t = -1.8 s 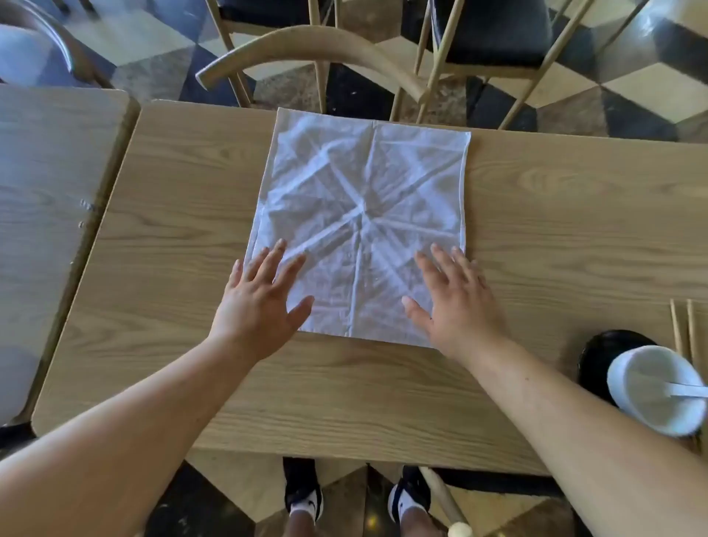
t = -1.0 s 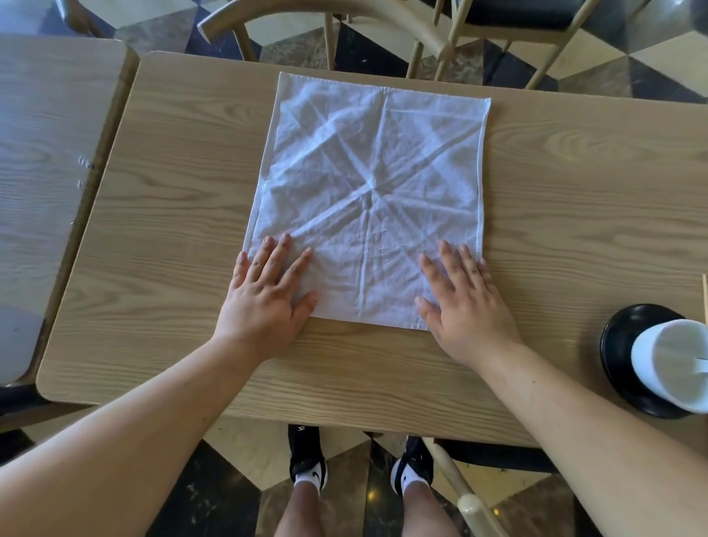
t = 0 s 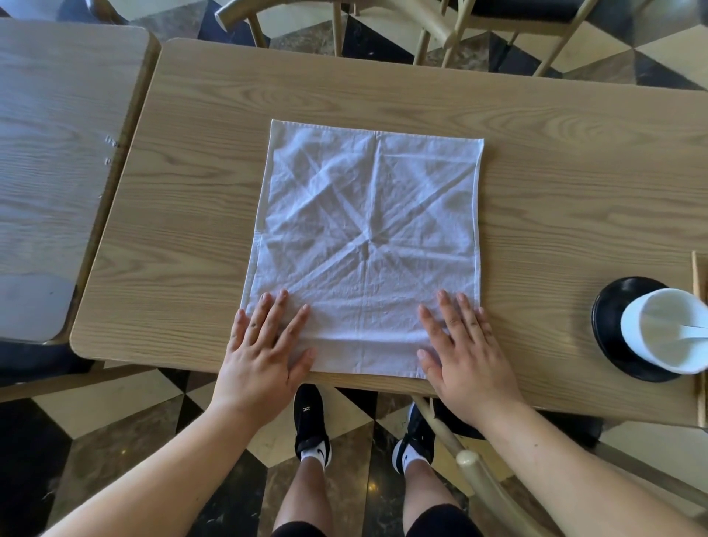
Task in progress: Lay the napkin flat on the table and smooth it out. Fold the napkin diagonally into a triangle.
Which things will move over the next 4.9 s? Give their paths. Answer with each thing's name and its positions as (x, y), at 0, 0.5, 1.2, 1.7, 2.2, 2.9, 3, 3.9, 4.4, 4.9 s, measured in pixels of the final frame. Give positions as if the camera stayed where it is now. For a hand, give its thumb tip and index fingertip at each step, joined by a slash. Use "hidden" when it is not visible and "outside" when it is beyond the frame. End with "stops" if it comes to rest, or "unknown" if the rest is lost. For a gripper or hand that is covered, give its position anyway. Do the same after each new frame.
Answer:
white cloth napkin: (366, 246) (368, 249) (368, 249) (368, 249) (365, 246) (364, 242) (362, 241) (337, 227) (334, 230) (325, 226)
left hand: (310, 349)/(300, 303) (315, 326)/(301, 285) (307, 259)/(294, 220) (293, 238)/(280, 203) (285, 240)/(276, 200) (285, 240)/(275, 201) (285, 241)/(275, 202) (268, 223)/(273, 202) (275, 232)/(258, 199) (259, 218)/(240, 184)
right hand: (426, 352)/(430, 306) (450, 395)/(451, 346) (485, 391)/(474, 375) (481, 373)/(468, 365) (494, 384)/(472, 370) (446, 330)/(445, 332) (425, 304)/(426, 306) (311, 132)/(311, 136) (294, 120)/(292, 126) (275, 108)/(274, 114)

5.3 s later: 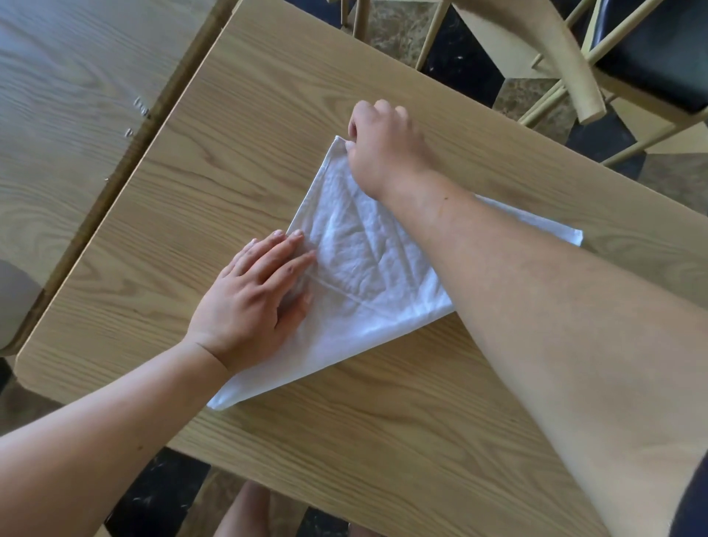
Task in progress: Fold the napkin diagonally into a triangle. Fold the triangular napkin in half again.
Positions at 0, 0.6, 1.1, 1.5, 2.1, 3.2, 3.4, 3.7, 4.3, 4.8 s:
white cloth napkin: (365, 266) (365, 250) (370, 247) (371, 245) (382, 246) (379, 244) (378, 244) (374, 243) (373, 250) (365, 255)
left hand: (305, 289)/(305, 249) (312, 294)/(311, 251) (312, 293)/(308, 249) (311, 292)/(311, 249) (302, 288)/(311, 251) (305, 292)/(312, 251) (306, 292)/(311, 252) (320, 299)/(315, 251) (316, 299)/(312, 249) (305, 294)/(309, 251)
right hand: (354, 136)/(358, 133) (406, 260)/(412, 211) (508, 231)/(524, 190) (366, 336)/(393, 278) (248, 427)/(284, 344) (224, 457)/(231, 395) (231, 452)/(227, 400) (448, 305)/(444, 284) (541, 238)/(565, 257) (472, 265)/(478, 253)

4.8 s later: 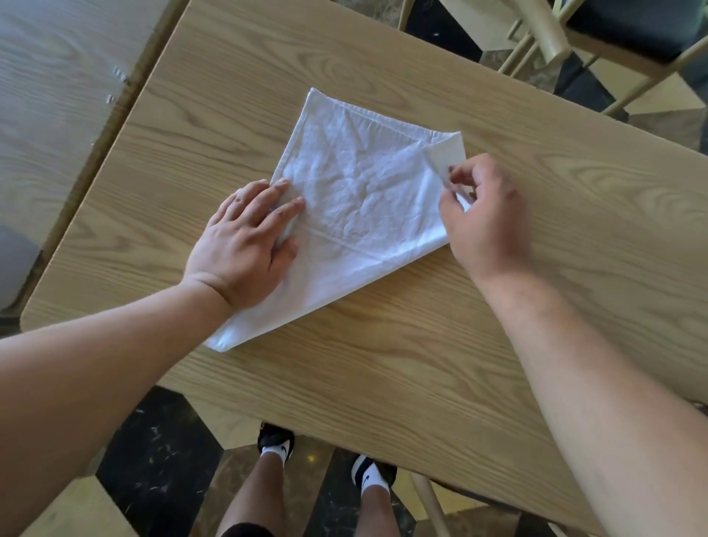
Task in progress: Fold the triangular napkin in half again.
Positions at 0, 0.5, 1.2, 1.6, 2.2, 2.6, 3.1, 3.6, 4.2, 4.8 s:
white cloth napkin: (352, 210) (305, 221) (299, 232) (305, 236) (301, 236) (314, 241) (322, 237) (310, 232) (340, 249) (344, 262)
left hand: (293, 237)/(294, 199) (241, 188)/(263, 188) (265, 229)/(273, 186) (280, 262)/(289, 223) (282, 262)/(288, 222) (282, 265)/(288, 222) (283, 265)/(289, 221) (281, 266)/(291, 223) (343, 314)/(327, 255) (293, 267)/(311, 243)
right hand: (449, 192)/(454, 181) (290, 285)/(282, 280) (277, 306)/(283, 265) (316, 297)/(328, 244) (300, 231)/(304, 182) (290, 175)/(290, 124) (306, 116)/(316, 70) (324, 265)/(337, 218) (389, 294)/(380, 246) (323, 393)/(316, 375)

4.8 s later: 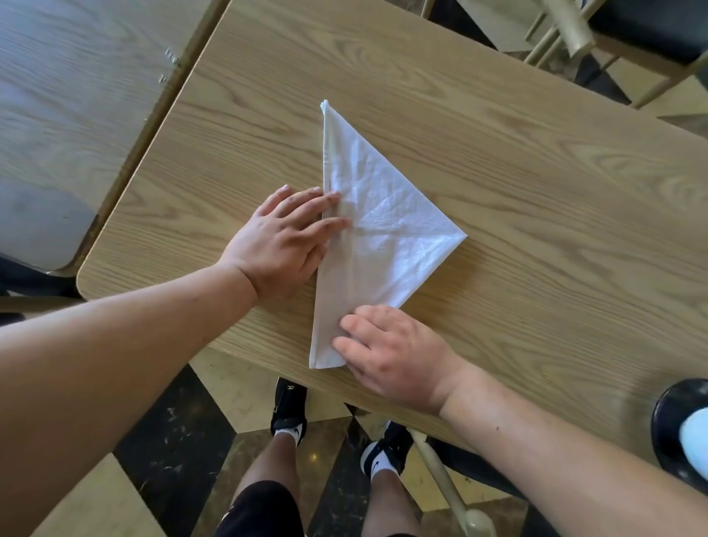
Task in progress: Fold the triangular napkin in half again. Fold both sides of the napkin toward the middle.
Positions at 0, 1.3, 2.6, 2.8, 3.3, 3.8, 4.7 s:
white cloth napkin: (374, 235) (354, 194) (351, 185) (356, 218) (355, 221) (365, 211) (360, 235)
left hand: (326, 238)/(343, 217) (314, 211)/(322, 183) (316, 205)/(309, 164) (318, 205)/(317, 166) (319, 208)/(309, 162) (321, 207)/(310, 164) (319, 234)/(301, 224)
right hand: (351, 357)/(344, 341) (364, 171)/(374, 179) (335, 204)/(343, 163) (332, 243)/(326, 200) (398, 221)/(423, 181) (324, 238)/(341, 196) (358, 268)/(374, 230)

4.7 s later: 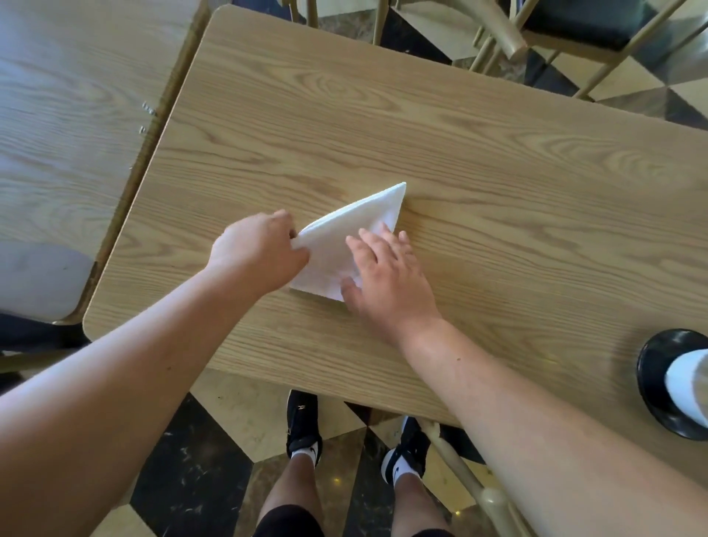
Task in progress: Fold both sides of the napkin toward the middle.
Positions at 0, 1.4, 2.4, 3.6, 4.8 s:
white cloth napkin: (343, 244) (356, 250) (351, 231) (353, 262) (372, 253)
left hand: (305, 249)/(287, 242) (322, 307)/(321, 282) (319, 307)/(318, 263) (325, 241)/(309, 204) (324, 256)/(312, 205)
right hand: (345, 274)/(355, 238) (356, 275)/(374, 281) (345, 216)/(363, 193) (320, 262)/(314, 225) (313, 257)/(320, 218)

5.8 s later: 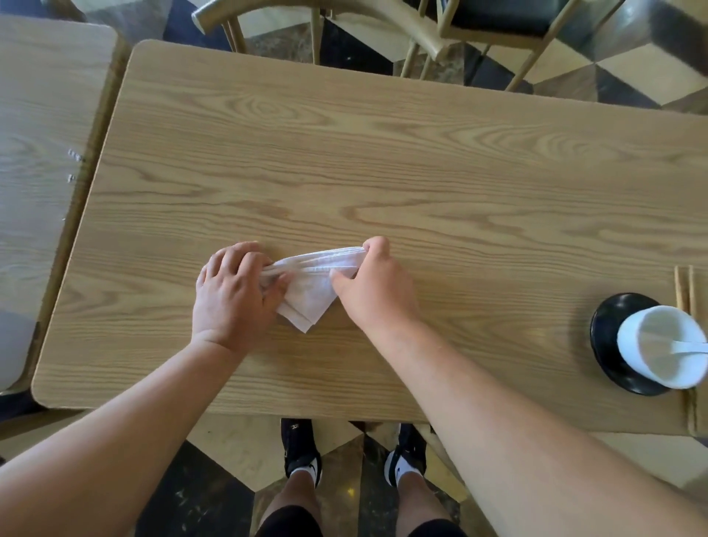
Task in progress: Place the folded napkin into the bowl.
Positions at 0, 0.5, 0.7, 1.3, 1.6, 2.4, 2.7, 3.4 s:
white cloth napkin: (311, 283) (323, 298) (352, 291) (518, 309) (597, 312) outside outside outside
left hand: (284, 276)/(266, 268) (301, 302)/(298, 299) (330, 295)/(315, 307) (524, 337)/(501, 345) (593, 337)/(576, 350) outside outside outside
right hand: (341, 271)/(366, 254) (338, 263)/(349, 282) (363, 252)/(365, 273) (523, 271)/(520, 275) (607, 274)/(599, 276) outside outside outside

